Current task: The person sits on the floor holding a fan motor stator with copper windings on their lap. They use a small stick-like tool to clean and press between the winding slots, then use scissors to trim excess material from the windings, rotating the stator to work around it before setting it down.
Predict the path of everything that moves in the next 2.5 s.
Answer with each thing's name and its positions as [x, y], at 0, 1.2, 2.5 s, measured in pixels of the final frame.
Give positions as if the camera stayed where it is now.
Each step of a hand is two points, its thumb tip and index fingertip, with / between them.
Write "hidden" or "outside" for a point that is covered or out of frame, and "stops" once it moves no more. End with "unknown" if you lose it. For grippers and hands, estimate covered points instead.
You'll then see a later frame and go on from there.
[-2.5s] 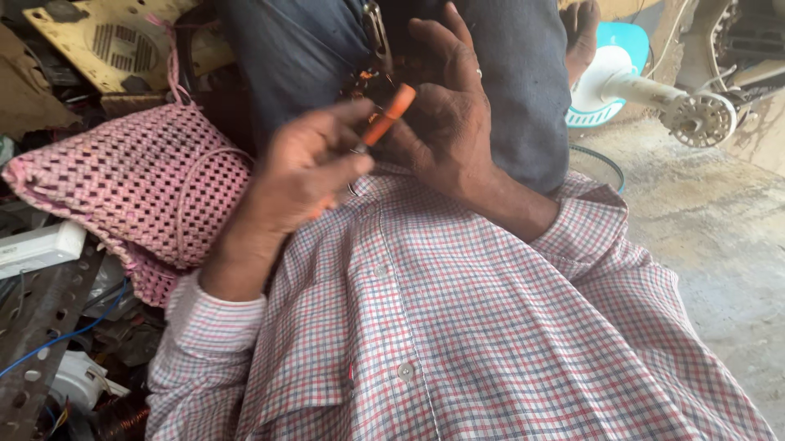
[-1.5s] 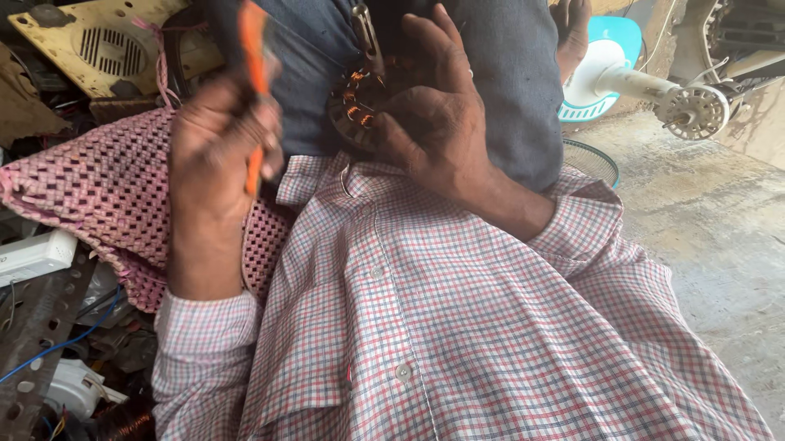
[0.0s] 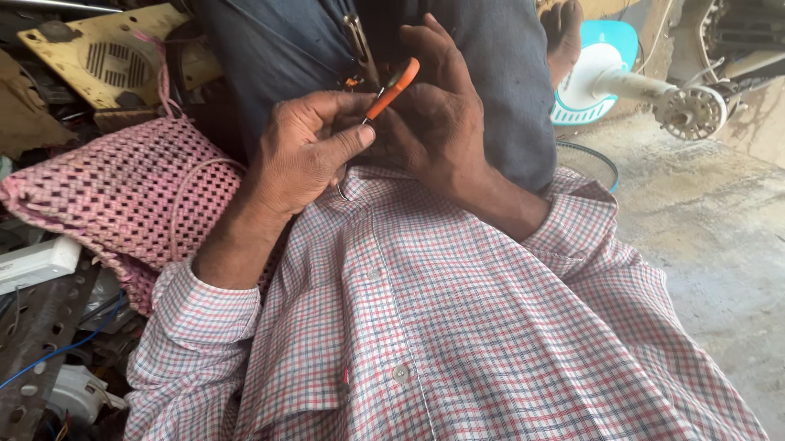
orange-handled scissors: [368, 120] [363, 122] [225, 87]
left hand: [366, 134]/[372, 106] [362, 136]/[372, 107] [248, 83]/[245, 43]

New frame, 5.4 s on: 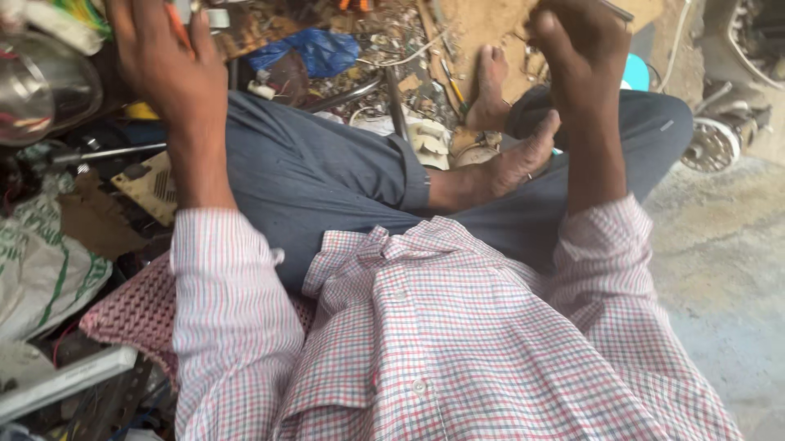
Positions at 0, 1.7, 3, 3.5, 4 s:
green test lead with orange plug: hidden hidden [710, 25] [402, 169] [495, 287]
white and turquoise table fan body: [675, 108] [675, 108] hidden hidden [717, 179]
right hand: [532, 2]/outside outside unknown

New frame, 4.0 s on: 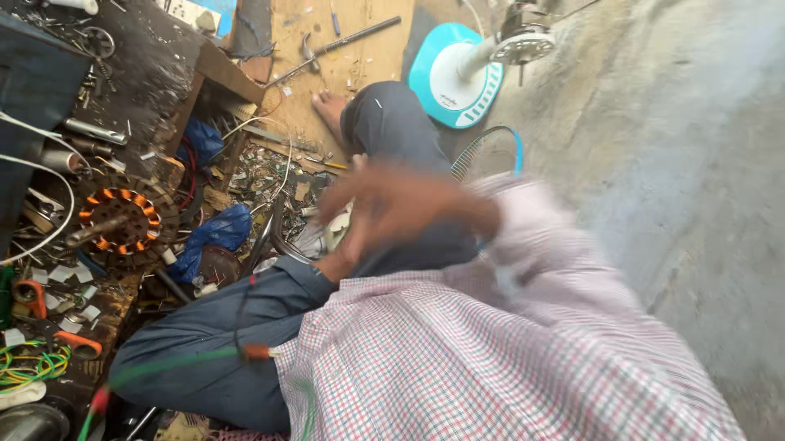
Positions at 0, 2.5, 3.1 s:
green test lead with orange plug: [251, 353] [367, 181] [318, 179]
left hand: [335, 216]/[354, 170] [311, 206]/[187, 142] [295, 291]/[293, 275]
right hand: [357, 237]/[312, 188] outside [326, 204]/[352, 199]

